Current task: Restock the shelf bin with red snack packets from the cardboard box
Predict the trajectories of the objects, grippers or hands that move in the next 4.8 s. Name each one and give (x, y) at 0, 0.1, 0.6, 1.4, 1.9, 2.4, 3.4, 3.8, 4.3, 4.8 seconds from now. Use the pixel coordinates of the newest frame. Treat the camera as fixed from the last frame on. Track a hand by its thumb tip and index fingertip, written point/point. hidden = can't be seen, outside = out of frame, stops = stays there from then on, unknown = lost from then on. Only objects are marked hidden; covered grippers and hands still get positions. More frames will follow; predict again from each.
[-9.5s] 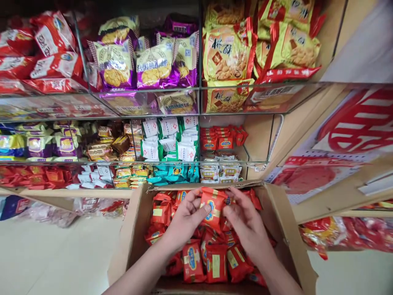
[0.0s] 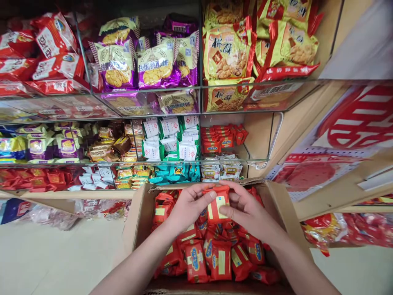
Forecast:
red snack packet with blue logo: (217, 206) (216, 203) (222, 203) (224, 214) (214, 202) (232, 142) (227, 146) stops
left hand: (218, 193)/(218, 187) (214, 191)/(213, 186) (212, 197)/(208, 195) (223, 215)/(216, 186) (215, 207)/(203, 204) (203, 214)/(202, 208) (205, 231)/(207, 235) (203, 241)/(212, 241) (190, 216)/(197, 205) (191, 211)/(201, 204)
right hand: (222, 208)/(218, 186) (222, 207)/(221, 188) (234, 209)/(235, 203) (234, 204)/(231, 197) (227, 205)/(221, 199) (237, 143)/(234, 139) (226, 154)/(232, 136) (227, 155)/(226, 149) (205, 228)/(202, 205) (201, 218)/(197, 205)

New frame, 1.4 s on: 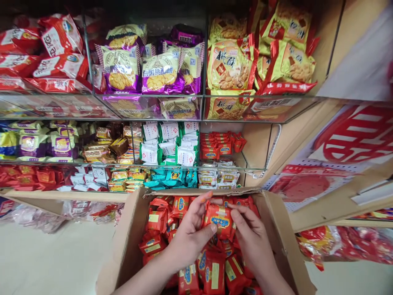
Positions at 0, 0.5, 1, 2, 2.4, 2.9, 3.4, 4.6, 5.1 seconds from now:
red snack packet with blue logo: (219, 221) (210, 209) (230, 148) (224, 152) stops
red snack packet with blue logo: hidden hidden hidden hidden hidden (195, 219) (195, 216) (215, 221) (206, 231)
left hand: (218, 223)/(213, 193) (210, 214)/(198, 210) (198, 221)/(197, 214) (199, 239)/(200, 242) (197, 249)/(205, 249) (184, 222)/(192, 211) (185, 217)/(196, 210) (220, 236)/(210, 211) (216, 237)/(215, 213)
right hand: (230, 212)/(227, 204) (223, 213)/(217, 205) (234, 150)/(232, 145) (223, 160)/(230, 142) (224, 161)/(224, 155) (199, 235)/(197, 210) (195, 225)/(192, 210) (229, 208)/(227, 216) (217, 220)/(213, 222)

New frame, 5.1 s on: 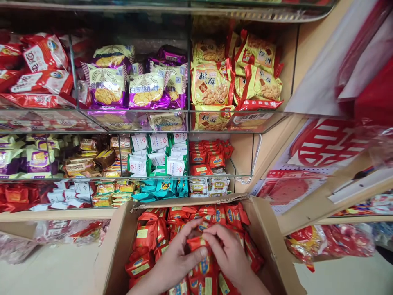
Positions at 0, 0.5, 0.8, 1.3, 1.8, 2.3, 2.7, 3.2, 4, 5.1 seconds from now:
red snack packet with blue logo: (198, 247) (200, 237) (199, 235) (222, 169) (206, 167) (202, 164) (201, 167) (200, 169) (204, 159) (210, 164)
left hand: (208, 252)/(208, 225) (194, 221)/(193, 216) (190, 218)/(196, 225) (188, 188)/(192, 182) (184, 227)/(189, 223) (190, 252)/(196, 256) (194, 230)/(201, 231) (192, 208)/(202, 202) (213, 177)/(208, 176) unknown
right hand: (209, 233)/(205, 236) (212, 236)/(212, 226) (213, 237)/(214, 232) (226, 174)/(226, 167) (207, 162)/(207, 163) (204, 164)/(207, 158) (202, 165)/(203, 162) (200, 165)/(202, 165) (208, 154)/(205, 154) (213, 163)/(212, 159)

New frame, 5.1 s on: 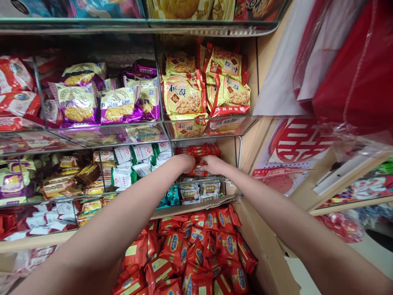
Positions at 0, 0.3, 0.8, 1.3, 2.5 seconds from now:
right hand: (201, 169)/(200, 166) (191, 172)/(193, 167) (205, 173)/(209, 163) (204, 174)/(206, 169) (201, 172)/(204, 169)

